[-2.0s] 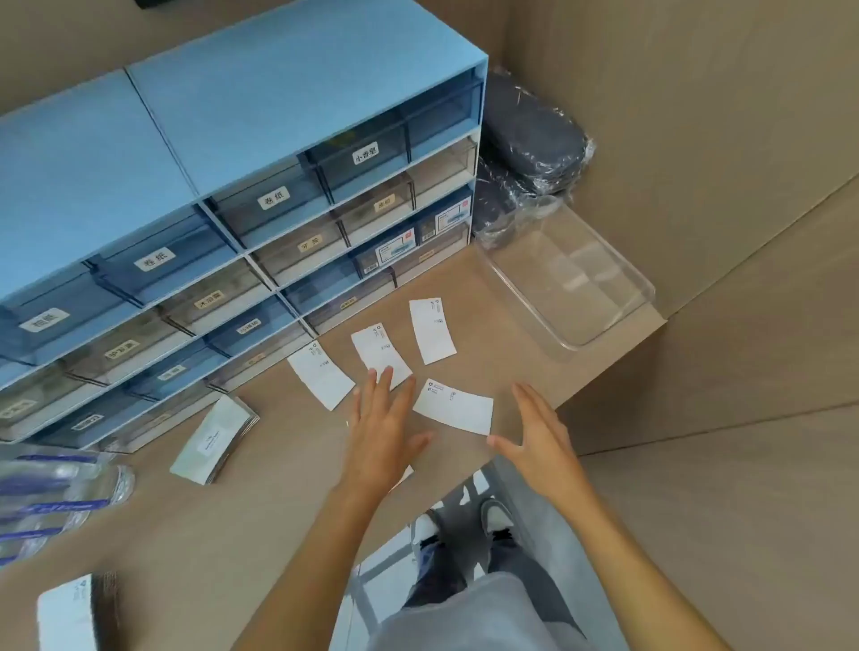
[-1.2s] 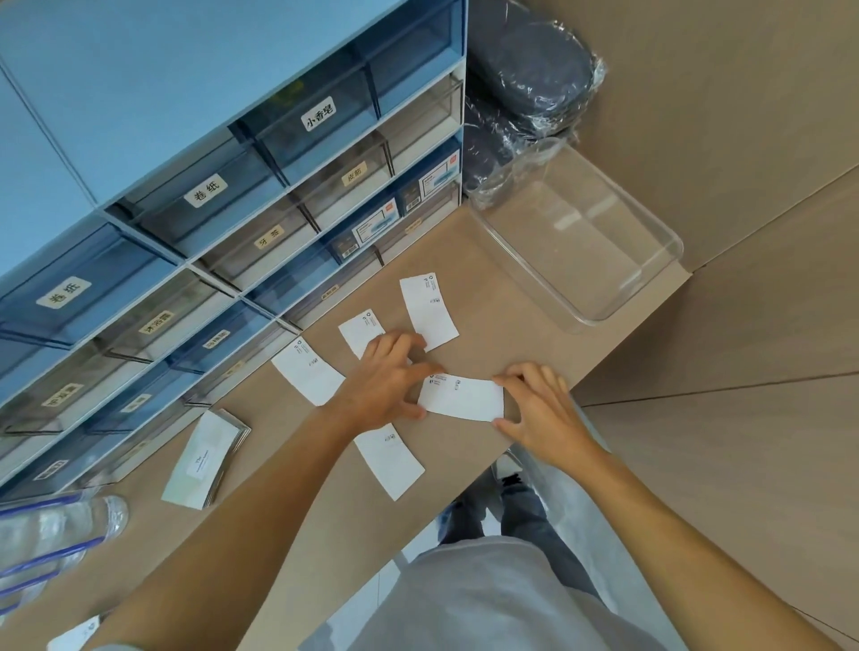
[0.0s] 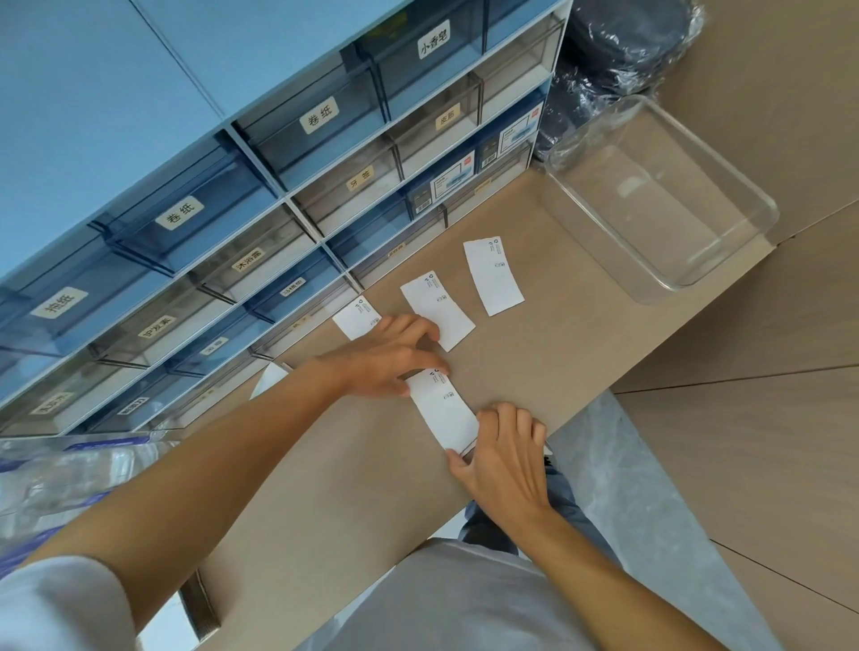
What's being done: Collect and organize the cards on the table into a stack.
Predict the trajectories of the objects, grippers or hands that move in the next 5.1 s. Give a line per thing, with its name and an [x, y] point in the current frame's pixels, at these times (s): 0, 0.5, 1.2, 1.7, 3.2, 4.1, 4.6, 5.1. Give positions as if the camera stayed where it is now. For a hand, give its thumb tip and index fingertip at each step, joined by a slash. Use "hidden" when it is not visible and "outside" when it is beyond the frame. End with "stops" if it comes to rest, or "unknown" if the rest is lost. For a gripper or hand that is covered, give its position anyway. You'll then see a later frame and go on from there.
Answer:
white card: [443, 409] [446, 413] [452, 410] [470, 390] [485, 268] [488, 273] [432, 300] [436, 306]
left hand: [408, 390]/[448, 367] [409, 394]/[449, 368] [418, 392]/[452, 362] [435, 381]/[462, 345] [403, 316]/[403, 296] [409, 446]/[376, 415] stops
right hand: [458, 453]/[486, 432] [460, 458]/[489, 433] [471, 450]/[493, 426] [494, 428]/[498, 387] [485, 302]/[506, 278] [493, 305]/[505, 276] [438, 332]/[446, 297] [436, 341]/[446, 311]

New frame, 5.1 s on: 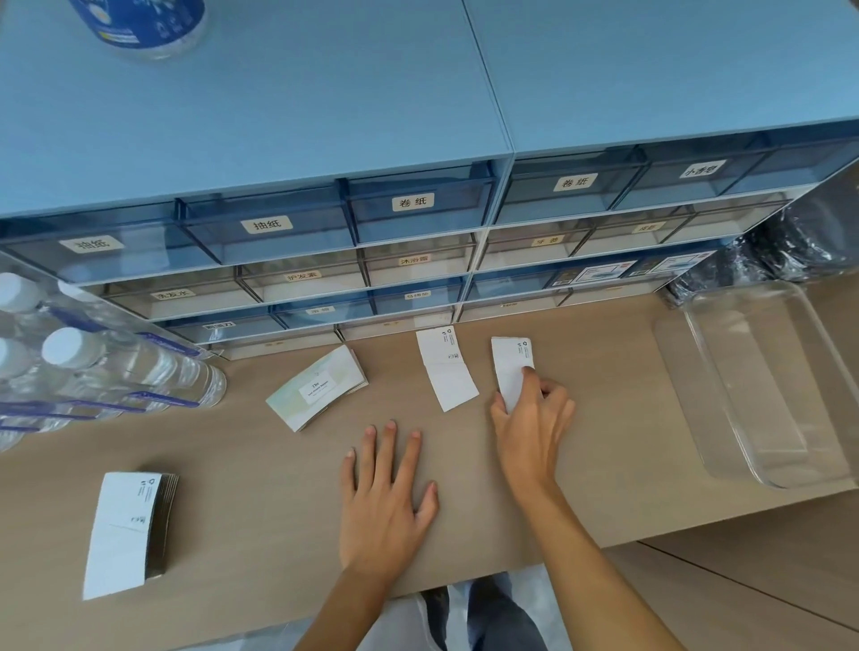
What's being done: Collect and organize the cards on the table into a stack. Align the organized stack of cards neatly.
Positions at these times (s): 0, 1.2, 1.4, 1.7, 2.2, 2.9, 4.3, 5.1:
white card: [514, 372] [442, 360] [436, 367] [441, 424] [461, 473] [462, 471] [444, 480] [444, 477]
left hand: [426, 489]/[410, 440] [426, 488]/[409, 442] [426, 487]/[409, 445] [421, 486]/[398, 441] [437, 499]/[440, 449] [433, 497]/[422, 460] [439, 519]/[395, 469] [428, 521]/[405, 485]
right hand: [497, 404]/[522, 381] [432, 397]/[452, 368] [436, 409]/[450, 374] [463, 459]/[459, 419] [488, 487]/[466, 459] [492, 484]/[474, 448] [519, 473]/[510, 451] [488, 475]/[463, 449]

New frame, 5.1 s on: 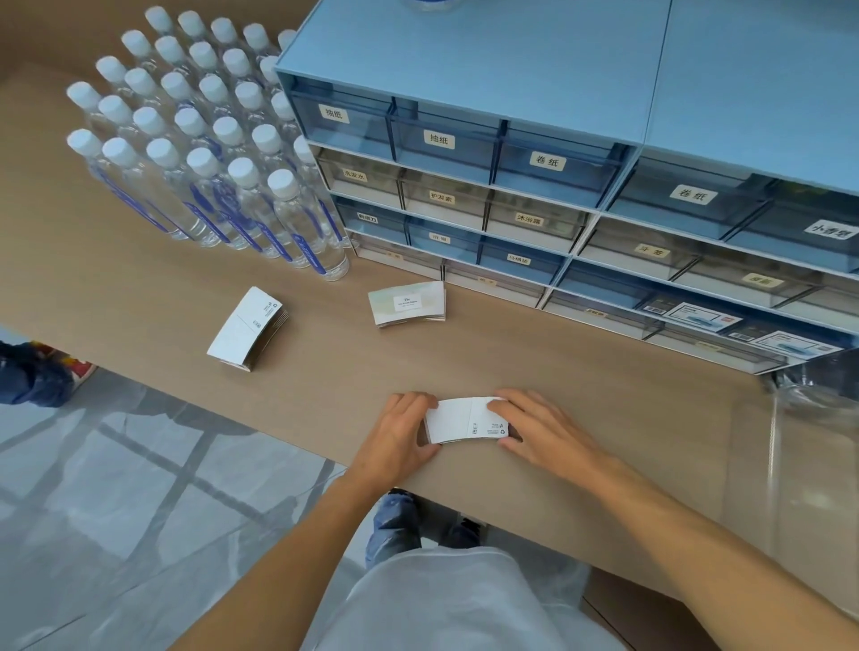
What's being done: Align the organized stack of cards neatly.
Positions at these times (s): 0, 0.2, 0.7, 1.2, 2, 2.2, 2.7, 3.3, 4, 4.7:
white card: [467, 419] [466, 420] [466, 419] [458, 408] [401, 291] [402, 296] [403, 298] [407, 298] [408, 300] [399, 311]
left hand: [438, 442]/[435, 405] [433, 448]/[429, 419] [431, 447]/[426, 417] [428, 430]/[416, 405] [373, 316]/[365, 285] [375, 318]/[369, 287] [379, 326]/[372, 294] [385, 322]/[380, 286] [384, 320]/[381, 285] [380, 336]/[372, 295]
right hand: [504, 440]/[494, 407] [503, 440]/[497, 413] [507, 435]/[502, 417] [500, 421]/[492, 400] [433, 303]/[423, 278] [433, 311]/[424, 287] [436, 313]/[426, 290] [433, 318]/[428, 284] [433, 323]/[429, 287] [425, 329]/[417, 296]

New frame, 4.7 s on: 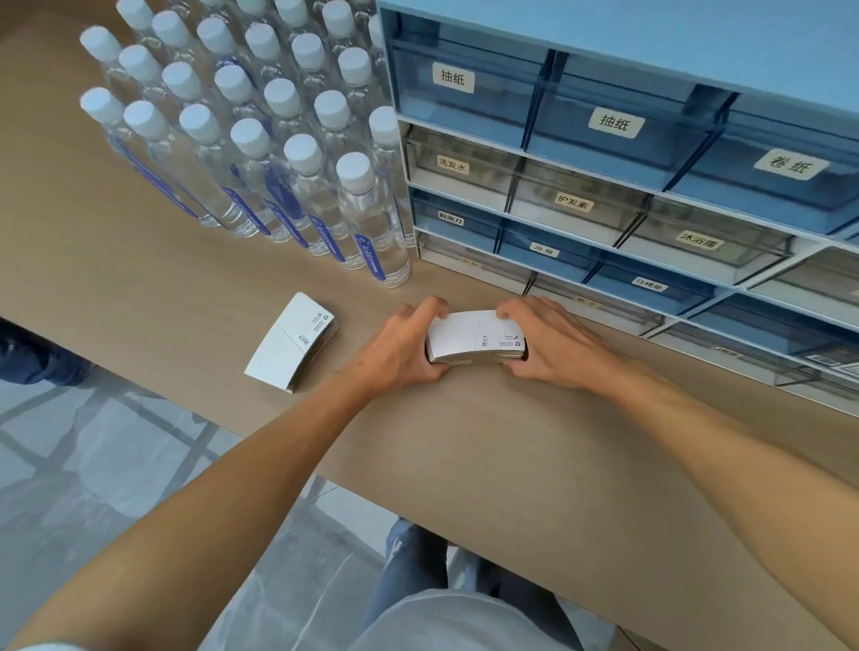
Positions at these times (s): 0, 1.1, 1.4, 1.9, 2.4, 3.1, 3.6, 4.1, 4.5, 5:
white card: [476, 334] [264, 335] [284, 331] [281, 332] [276, 332] [311, 358] [400, 362] [615, 413] [631, 426] [624, 426]
left hand: [452, 363]/[445, 313] [266, 379]/[222, 348] [284, 372]/[245, 342] [288, 380]/[242, 347] [252, 345]/[240, 343] [304, 381]/[250, 339] [399, 400]/[357, 321] [585, 443]/[603, 349] [616, 462]/[598, 352] [596, 375]/[598, 354]
right hand: [508, 359]/[499, 316] [313, 326]/[264, 300] [327, 318]/[277, 298] [324, 337]/[279, 298] [288, 310]/[282, 300] [335, 359]/[287, 286] [426, 390]/[409, 291] [623, 462]/[660, 372] [655, 419]/[680, 384] [681, 409]/[673, 386]

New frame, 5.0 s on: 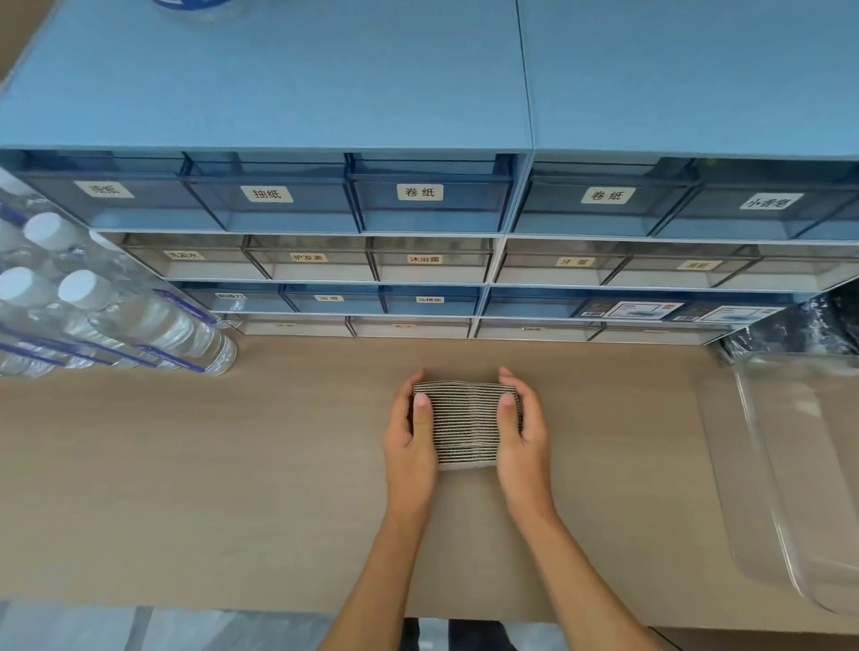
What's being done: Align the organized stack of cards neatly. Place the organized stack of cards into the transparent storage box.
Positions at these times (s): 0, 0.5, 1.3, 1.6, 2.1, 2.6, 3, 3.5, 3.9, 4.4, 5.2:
white card: [464, 431] [468, 433] [473, 432] [479, 428] [608, 456] [842, 569] outside outside outside [828, 385] [821, 389]
left hand: [423, 395]/[424, 372] [436, 391]/[441, 378] [479, 461]/[459, 385] [483, 463]/[463, 386] [644, 485]/[588, 437] outside/[796, 539] outside outside [846, 367]/[833, 344] [834, 380]/[804, 346] [807, 420]/[801, 363]
right hand: [506, 396]/[497, 377] [510, 396]/[494, 386] [511, 393]/[494, 382] [507, 388]/[494, 370] [642, 472]/[622, 405] outside/[827, 503] outside outside [853, 396]/[820, 391] [818, 374]/[797, 373] [813, 379]/[788, 385]

